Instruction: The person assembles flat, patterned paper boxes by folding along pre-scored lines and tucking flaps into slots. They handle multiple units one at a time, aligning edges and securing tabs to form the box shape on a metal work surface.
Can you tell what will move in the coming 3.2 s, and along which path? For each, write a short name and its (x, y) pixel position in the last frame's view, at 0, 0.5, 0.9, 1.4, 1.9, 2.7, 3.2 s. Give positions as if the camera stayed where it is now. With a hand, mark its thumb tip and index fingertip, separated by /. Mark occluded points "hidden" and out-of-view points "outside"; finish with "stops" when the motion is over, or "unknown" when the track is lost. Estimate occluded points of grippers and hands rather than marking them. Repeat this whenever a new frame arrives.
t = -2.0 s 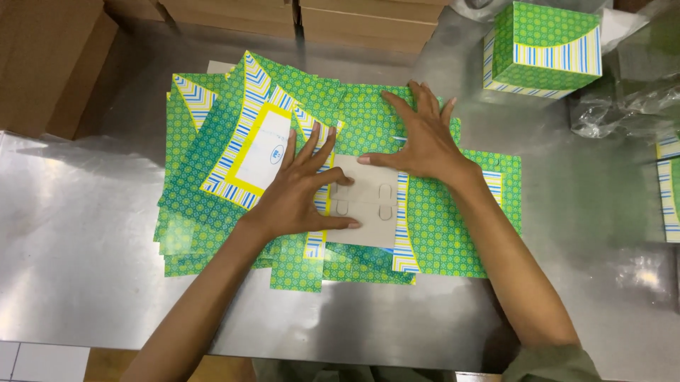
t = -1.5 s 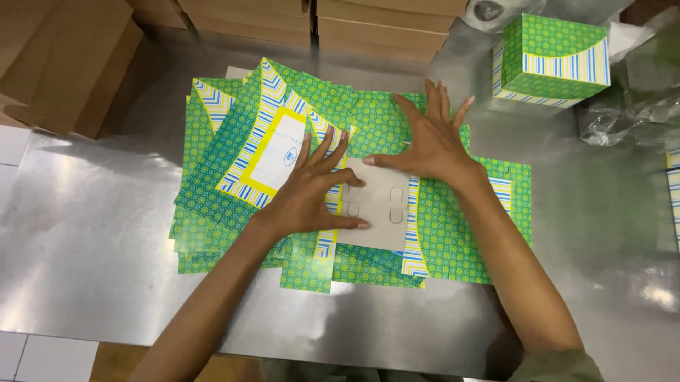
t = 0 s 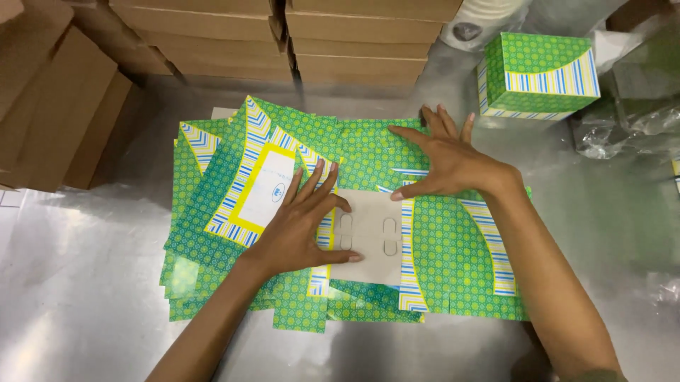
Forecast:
green patterned flat paper box blank: (401, 253) (400, 252) (401, 251) (403, 251) (406, 260) (426, 251) (425, 255)
left hand: (360, 260)/(350, 213) (360, 258)/(350, 214) (361, 258)/(351, 212) (359, 257)/(354, 204) (360, 225)/(352, 186) (368, 184)/(379, 169) (417, 333)/(444, 331)
right hand: (387, 202)/(393, 129) (389, 202)/(392, 128) (349, 195)/(380, 123) (371, 198)/(383, 130) (404, 222)/(396, 205) (362, 335)/(361, 297) (447, 239)/(425, 222)

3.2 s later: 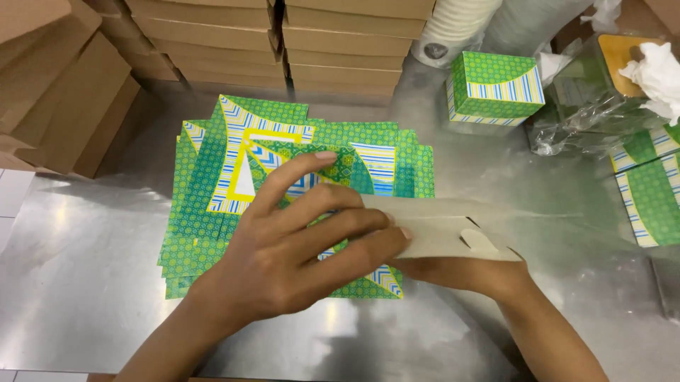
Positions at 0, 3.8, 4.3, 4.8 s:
green patterned flat paper box blank: (395, 218) (374, 197) (368, 200) (375, 213)
right hand: (420, 222)/(400, 206) (357, 204)/(348, 180) (352, 211)/(346, 185) (374, 154)/(374, 132)

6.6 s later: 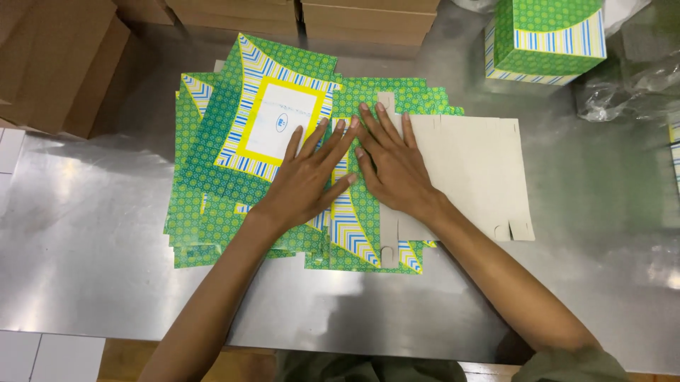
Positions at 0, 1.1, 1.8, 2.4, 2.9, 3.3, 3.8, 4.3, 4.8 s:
green patterned flat paper box blank: (416, 178) (423, 181) (421, 181) (423, 181) (421, 179) (421, 178) (422, 179) (426, 183) (433, 185)
left hand: (356, 176)/(358, 124) (368, 249)/(347, 186) (375, 178)/(340, 130) (352, 257)/(336, 220) (335, 197)/(322, 181) (334, 157)/(321, 136) (336, 190)/(329, 165) (345, 237)/(324, 188) (360, 238)/(354, 193)
right hand: (357, 149)/(351, 121) (359, 152)/(354, 116) (360, 155)/(353, 120) (361, 153)/(355, 118) (360, 152)/(353, 119) (359, 152)/(352, 119) (360, 153)/(352, 120) (382, 150)/(385, 141) (364, 159)/(377, 164)

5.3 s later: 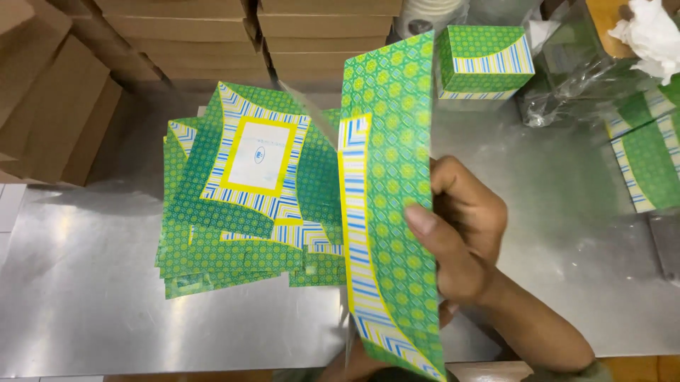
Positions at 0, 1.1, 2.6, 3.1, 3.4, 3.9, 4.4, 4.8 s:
green patterned flat paper box blank: (385, 207) (313, 225) (294, 219) stops
left hand: outside/(432, 323) (285, 306)/(285, 287) (362, 209)/(353, 177) stops
right hand: (414, 209)/(429, 223) (408, 186)/(408, 179) (372, 220)/(366, 188) (368, 220)/(363, 186) (382, 267)/(372, 234) (378, 220)/(367, 194) (370, 196)/(362, 171) (386, 264)/(371, 230)

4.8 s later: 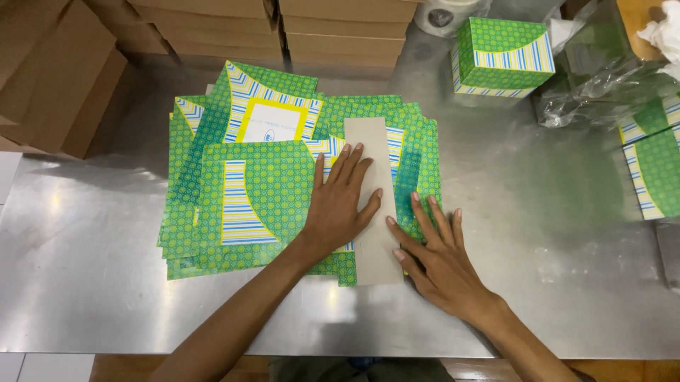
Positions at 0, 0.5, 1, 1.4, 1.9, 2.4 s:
green patterned flat paper box blank: (304, 202) (304, 202) (303, 206) (317, 205) (344, 202) (339, 202)
left hand: (379, 192)/(372, 162) (380, 194)/(372, 165) (374, 193)/(356, 144) (356, 185)/(354, 141) (430, 328)/(434, 302) (366, 268)/(369, 319)
right hand: (399, 254)/(385, 219) (399, 235)/(386, 211) (384, 183)/(369, 158) (403, 197)/(383, 189) (450, 166)/(450, 172) (450, 165)/(460, 165)

